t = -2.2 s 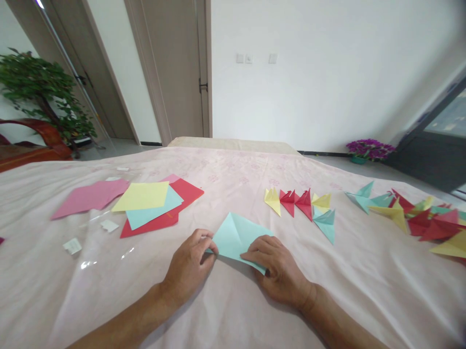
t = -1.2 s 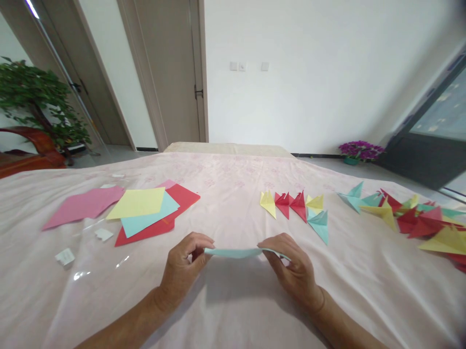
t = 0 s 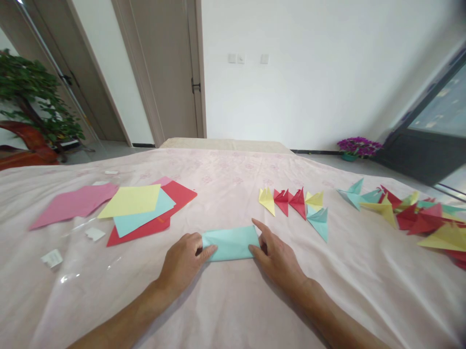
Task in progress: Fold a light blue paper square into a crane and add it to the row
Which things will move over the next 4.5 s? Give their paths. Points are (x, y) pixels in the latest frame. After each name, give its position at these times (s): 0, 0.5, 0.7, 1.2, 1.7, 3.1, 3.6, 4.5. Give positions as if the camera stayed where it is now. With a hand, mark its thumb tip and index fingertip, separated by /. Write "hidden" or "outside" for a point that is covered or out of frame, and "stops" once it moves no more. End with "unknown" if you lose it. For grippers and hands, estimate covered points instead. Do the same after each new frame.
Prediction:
left hand: (214, 245)/(202, 258) (213, 242)/(200, 255) (213, 241)/(201, 252) (213, 239)/(202, 251) (211, 238)/(203, 251) (226, 249)/(217, 243) (225, 251)/(215, 241) (201, 254)/(200, 246)
right hand: (255, 245)/(253, 225) (255, 247)/(246, 240) (255, 247)/(247, 243) (255, 247)/(247, 240) (255, 246)/(247, 241) (250, 254)/(246, 255) (240, 253)/(245, 248) (266, 249)/(262, 235)

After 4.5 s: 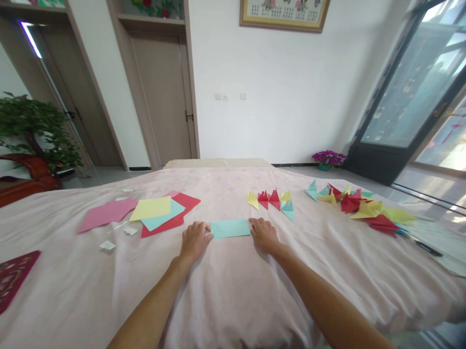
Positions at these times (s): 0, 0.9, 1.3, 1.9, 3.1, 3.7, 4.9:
light blue paper square: (230, 229) (227, 242) (234, 235) (236, 233) (234, 224) (233, 225) (233, 228)
left hand: (210, 235)/(209, 231) (215, 238)/(221, 236) (217, 230)/(220, 229) (223, 226)/(228, 224) (219, 225)/(215, 233) stops
right hand: (253, 228)/(250, 221) (244, 256)/(228, 252) (262, 236)/(240, 227) (253, 230)/(244, 226) (251, 224)/(247, 214) (249, 222)/(244, 221) (250, 229)/(241, 224)

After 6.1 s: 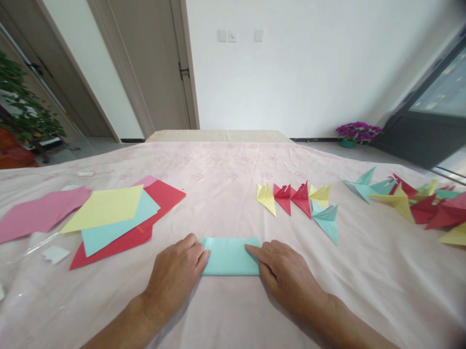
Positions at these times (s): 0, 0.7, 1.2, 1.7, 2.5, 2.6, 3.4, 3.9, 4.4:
light blue paper square: (231, 257) (233, 257) (228, 255) (229, 256) (229, 257) (230, 257) (229, 258) (237, 264) (232, 268)
left hand: (204, 248)/(199, 264) (210, 255)/(220, 251) (204, 286)/(227, 271) (202, 291)/(223, 269) (188, 299)/(204, 276) (186, 301)/(201, 277) (190, 241)/(194, 244) (198, 256)/(198, 259) (187, 277)/(190, 263)
right hand: (262, 261)/(248, 257) (256, 262)/(248, 257) (246, 286)/(235, 278) (251, 291)/(240, 285) (273, 294)/(268, 298) (277, 293)/(271, 298) (284, 255)/(270, 256) (272, 252)/(264, 227) (264, 272)/(267, 276)

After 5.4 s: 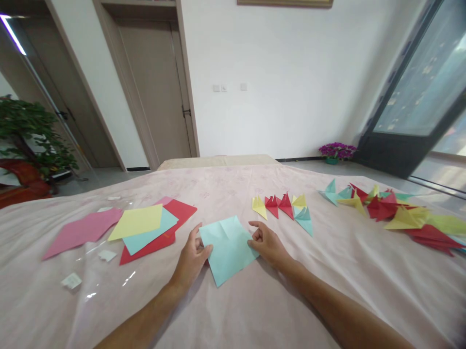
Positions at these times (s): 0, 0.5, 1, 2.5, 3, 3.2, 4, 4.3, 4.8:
left hand: (213, 244)/(203, 225) (212, 243)/(205, 226) (211, 241)/(210, 232) (209, 249)/(217, 248) (212, 250)/(214, 252) (211, 250)/(212, 254) (208, 246)/(206, 256) (207, 248)/(204, 257) (204, 251)/(206, 255)
right hand: (252, 242)/(249, 225) (244, 268)/(236, 240) (255, 259)/(233, 242) (254, 255)/(238, 249) (259, 254)/(242, 252) (259, 253)/(244, 252) (253, 241)/(247, 229) (253, 240)/(248, 226) (254, 240)/(246, 230)

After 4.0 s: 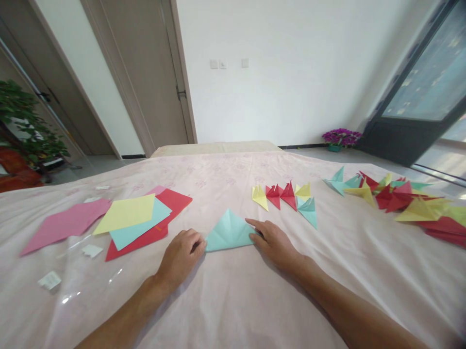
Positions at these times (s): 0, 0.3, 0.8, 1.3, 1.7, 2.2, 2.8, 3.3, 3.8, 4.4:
left hand: (203, 241)/(200, 251) (202, 243)/(199, 252) (198, 246)/(200, 250) (210, 247)/(223, 241) (213, 246)/(220, 240) (216, 259)/(231, 251) (234, 290)/(234, 250) (236, 288)/(236, 250) (219, 286)/(218, 246) (216, 256)/(210, 226)
right hand: (253, 234)/(246, 221) (252, 233)/(247, 219) (253, 234)/(245, 223) (253, 235)/(242, 227) (255, 238)/(242, 234) (255, 238)/(243, 234) (255, 238)/(243, 232) (247, 237)/(242, 223) (256, 237)/(249, 219) (257, 243)/(253, 234)

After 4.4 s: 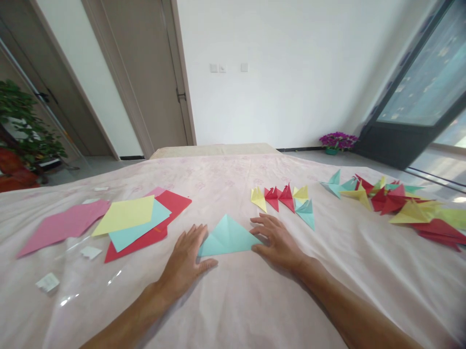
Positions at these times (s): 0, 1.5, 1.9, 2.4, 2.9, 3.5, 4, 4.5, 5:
light blue paper square: (228, 238) (233, 246) (231, 241) (228, 242) (228, 242) (228, 245) stops
left hand: (216, 257)/(209, 228) (213, 260)/(217, 259) (213, 248)/(206, 261) (209, 247)/(202, 260) (212, 250)/(201, 260) (205, 251)/(202, 264) (204, 253)/(202, 266) (203, 255)/(204, 268) (202, 257)/(204, 267)
right hand: (256, 245)/(252, 236) (259, 251)/(247, 251) (249, 241)/(254, 247) (250, 237)/(241, 226) (250, 236)/(241, 228) (250, 238)/(238, 238) (246, 236)/(238, 235) stops

